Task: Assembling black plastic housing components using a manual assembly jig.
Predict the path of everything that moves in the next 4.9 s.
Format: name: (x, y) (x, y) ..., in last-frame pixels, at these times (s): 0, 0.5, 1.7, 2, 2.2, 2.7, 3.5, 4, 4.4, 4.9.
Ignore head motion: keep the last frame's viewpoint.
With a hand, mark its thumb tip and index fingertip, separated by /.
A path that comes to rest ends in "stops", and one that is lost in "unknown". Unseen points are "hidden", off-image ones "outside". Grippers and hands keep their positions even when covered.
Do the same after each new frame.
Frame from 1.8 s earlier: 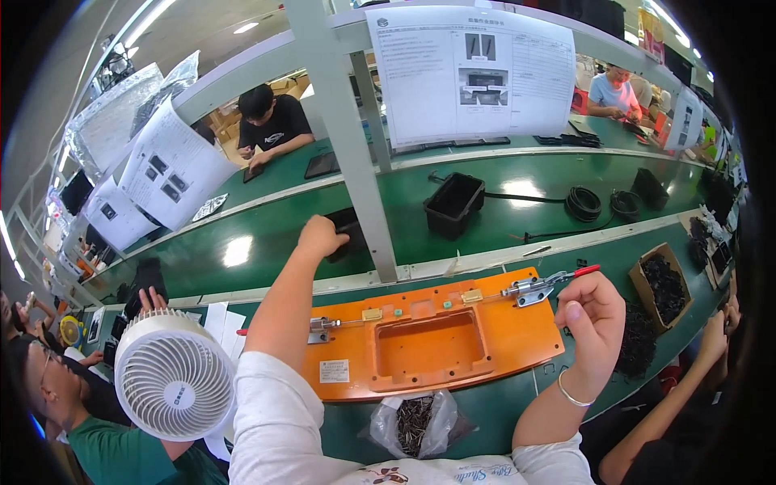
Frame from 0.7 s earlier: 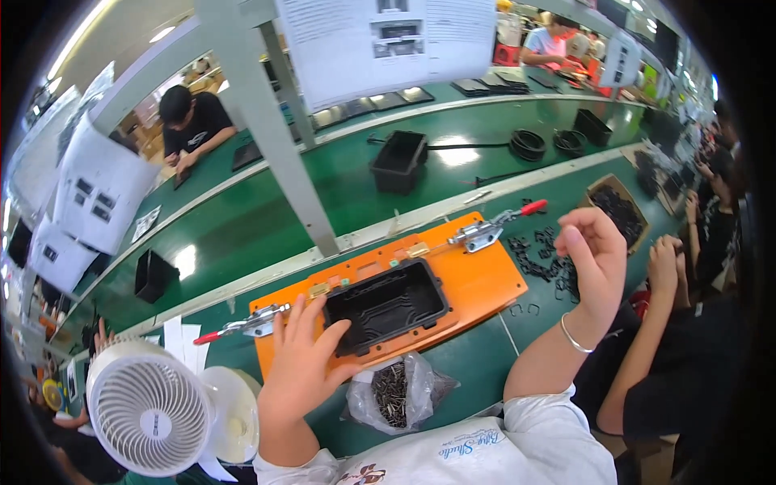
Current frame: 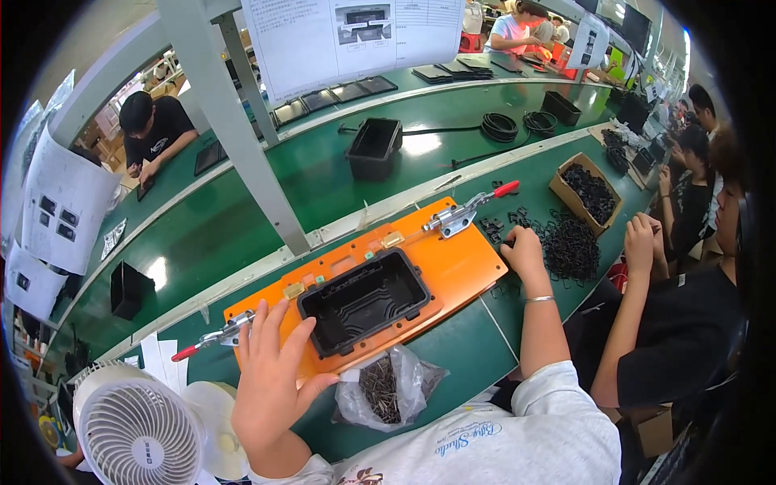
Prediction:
small black plastic latch: hidden (484, 255) (379, 317) (342, 336) (344, 316) (393, 229) (381, 240) (375, 245) stops
small black plastic latch: hidden hidden (340, 340) (322, 347) (337, 353) (312, 325) (290, 308) (311, 275) (316, 274) (309, 276)
left hand: (335, 379)/(308, 324) (372, 364)/(355, 324) (335, 341)/(338, 321) (312, 348)/(320, 334) (329, 353)/(337, 339) (312, 328)/(311, 308) (290, 311)/(283, 294) (310, 278)/(308, 268) (313, 277)/(311, 272) (306, 280)/(296, 260)
right hand: (503, 247)/(511, 238) (497, 252)/(486, 243) (355, 313)/(347, 302) (356, 340)/(323, 313) (351, 333)/(331, 314) (396, 224)/(397, 216) (389, 248)/(381, 236) (380, 320)/(395, 314) stops

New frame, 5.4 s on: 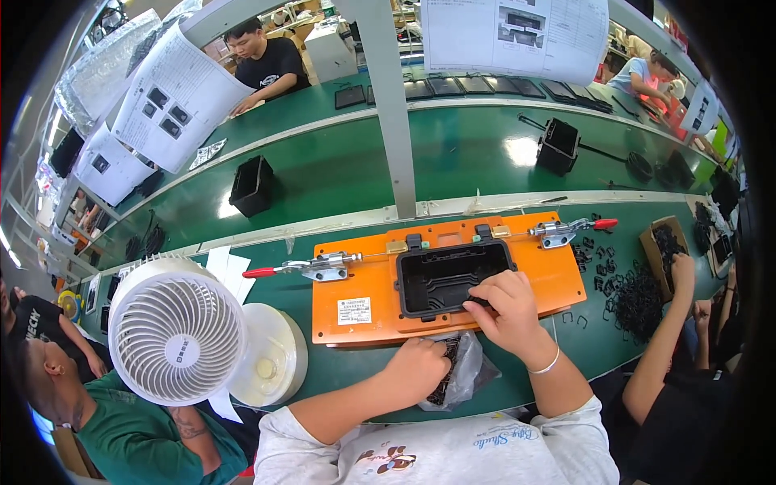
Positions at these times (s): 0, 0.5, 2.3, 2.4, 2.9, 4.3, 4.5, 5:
red-handled toggle clamp lever: (604, 224) (604, 224) (604, 224) (601, 222) (579, 200) (602, 223) stops
red-handled toggle clamp lever: (259, 273) (259, 273) (259, 273) (259, 273) (259, 273) (258, 274) (249, 267) (251, 250)
left hand: (435, 374)/(433, 371) (444, 352)/(447, 345) (488, 252)/(475, 213) (490, 251)/(474, 212) (487, 255)/(475, 225) (263, 271)/(261, 269) (263, 266)/(247, 269) (228, 226)/(229, 226)
right hand: (471, 306)/(477, 296) (453, 353)/(456, 338) (623, 213)/(622, 224) (625, 214)/(616, 225) (569, 174)/(573, 195) (415, 246)/(420, 231) stops

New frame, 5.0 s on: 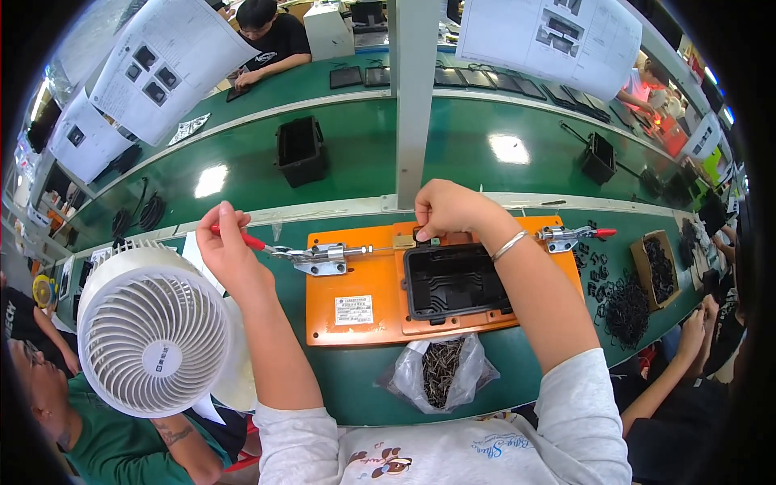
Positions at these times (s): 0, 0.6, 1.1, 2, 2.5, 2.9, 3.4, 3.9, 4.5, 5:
red-handled toggle clamp lever: (240, 236) (250, 241) (271, 232) (295, 216) (349, 235) (266, 234) (262, 239) (258, 238) (339, 226) (360, 237)
left hand: (216, 208)/(215, 208) (211, 203)/(227, 227) (261, 190)/(269, 220) (320, 199)/(309, 222) (371, 219)/(359, 235) (249, 193)/(253, 225) (244, 194)/(249, 223) (246, 192)/(249, 223) (357, 208)/(345, 232) (383, 226)/(372, 240)
right hand: (421, 239)/(428, 226) (420, 261)/(415, 218) (427, 259)/(421, 224) (425, 261)/(420, 224) (427, 261)/(421, 225) (425, 261)/(418, 223) (426, 238)/(426, 233) stops

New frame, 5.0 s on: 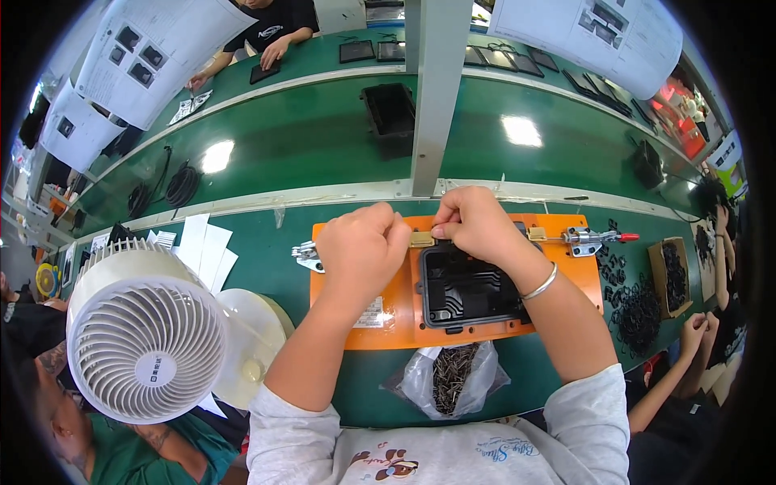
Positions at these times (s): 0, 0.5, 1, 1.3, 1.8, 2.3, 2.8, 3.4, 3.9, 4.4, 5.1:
black plastic housing box: (477, 286) (477, 286) (477, 286) (481, 282) (541, 156) (556, 131) stops
black plastic housing box: (390, 119) (390, 119) (390, 119) (390, 119) (390, 119) (390, 119) (467, 132) (532, 266) (497, 284) (478, 280) (478, 280)
red-handled toggle clamp lever: (370, 233) (253, 233) (243, 257) stops
left hand: (396, 220)/(383, 235) (228, 184)/(243, 208) (365, 244)/(342, 235) (435, 291)/(409, 288) (451, 311)/(437, 297) outside outside (469, 298)/(465, 252) (441, 249)/(445, 225) (427, 263)/(430, 231) (429, 268)/(434, 238)
right hand: (437, 230)/(443, 228) (440, 227)/(446, 225) (446, 225)/(454, 225) (532, 260)/(551, 237) (590, 169)/(597, 177) (469, 143)/(475, 124) (483, 122)/(494, 118) (451, 362)/(454, 328) (543, 321)/(545, 310) (609, 279)/(611, 272) (593, 260)/(600, 254)

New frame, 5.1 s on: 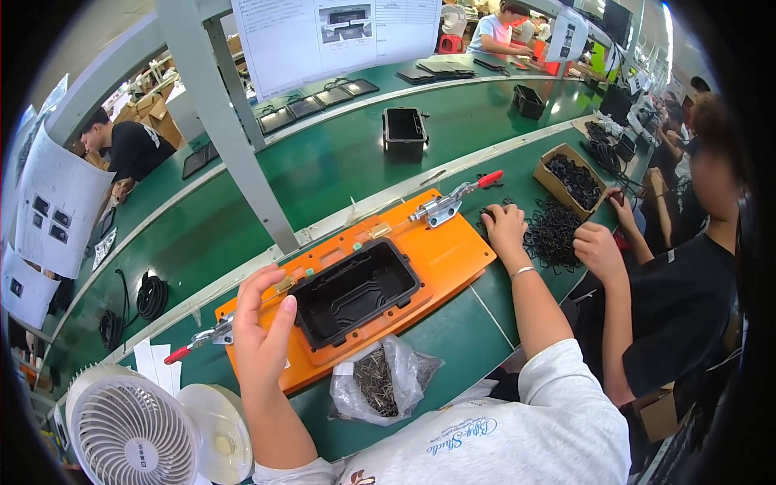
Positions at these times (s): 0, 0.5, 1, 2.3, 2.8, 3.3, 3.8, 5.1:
small black plastic latch: hidden hidden (503, 204) (348, 276) (344, 285) (337, 293) (331, 300) (371, 234)
small black plastic latch: hidden hidden hidden (275, 294) (309, 296) (333, 317) (333, 317) (286, 301)
left hand: (290, 302)/(283, 278) (297, 307)/(288, 280) (315, 311)/(304, 283) (283, 302)/(276, 290) (299, 297)/(302, 287) (333, 305)/(337, 302) (332, 308)/(336, 307) (298, 311)/(283, 279)
right hand: (483, 217)/(486, 209) (489, 212)/(494, 209) (503, 200)/(503, 205) (370, 247)/(343, 263) (352, 299)/(351, 274) (340, 310)/(336, 286) (341, 310)/(325, 288) (369, 234)/(368, 226)

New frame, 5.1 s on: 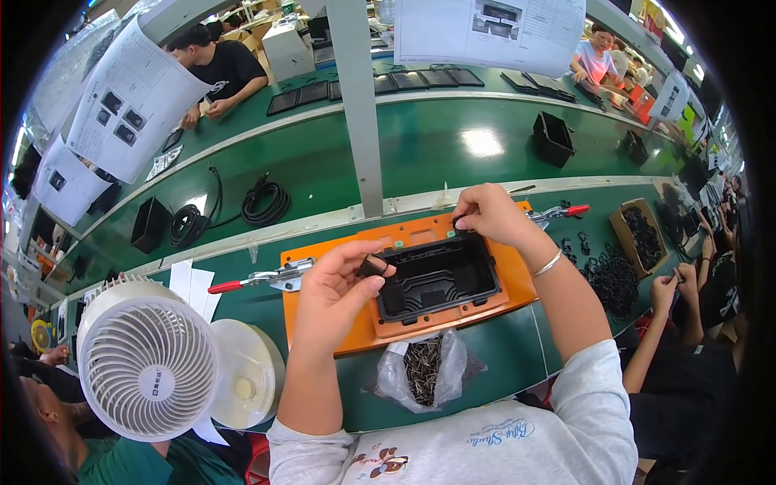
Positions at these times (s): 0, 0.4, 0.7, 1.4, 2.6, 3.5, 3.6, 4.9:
small black plastic latch: (373, 267) (373, 267) (381, 269) (367, 266) (394, 285) (389, 238) (390, 239) (384, 244)
left hand: (383, 281)/(377, 244) (380, 282)/(378, 247) (388, 286)/(387, 250) (374, 284)/(371, 248) (394, 291)/(391, 264) (391, 294)/(371, 284) (392, 294)/(371, 286) (425, 386)/(421, 378)
right hand: (457, 225)/(458, 217) (459, 226)/(463, 217) (457, 227)/(462, 217) (458, 231)/(460, 221) (398, 298)/(395, 263) (390, 239)/(393, 228) (390, 241)/(394, 229) (442, 372)/(445, 363)

